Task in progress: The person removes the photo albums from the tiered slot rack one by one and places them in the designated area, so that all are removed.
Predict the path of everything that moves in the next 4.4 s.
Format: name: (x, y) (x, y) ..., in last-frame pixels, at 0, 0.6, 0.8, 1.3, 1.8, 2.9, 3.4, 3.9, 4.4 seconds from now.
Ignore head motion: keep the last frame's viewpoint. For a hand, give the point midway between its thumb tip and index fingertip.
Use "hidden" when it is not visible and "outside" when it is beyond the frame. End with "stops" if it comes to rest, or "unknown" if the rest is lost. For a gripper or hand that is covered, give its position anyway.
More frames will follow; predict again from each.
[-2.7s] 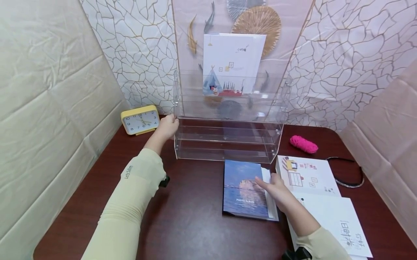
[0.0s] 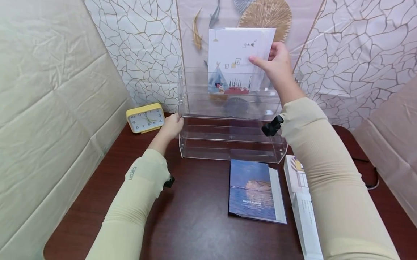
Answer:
white photo album with teepee illustration: (239, 62) (238, 61) (237, 60) (237, 53) (244, 43) (259, 33) (263, 25) (259, 30) (259, 53)
right hand: (261, 53) (260, 51) (259, 48) (259, 38) (268, 28) (286, 15) (297, 2) (294, 14) (290, 39)

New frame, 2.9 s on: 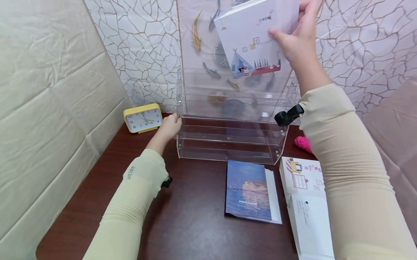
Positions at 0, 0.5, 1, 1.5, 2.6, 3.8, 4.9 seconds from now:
white photo album with teepee illustration: (258, 37) (262, 30) (258, 35) (258, 56) (234, 105) (204, 158) (195, 183)
right hand: (284, 20) (295, 9) (292, 20) (288, 44) (258, 97) (225, 147) (212, 169)

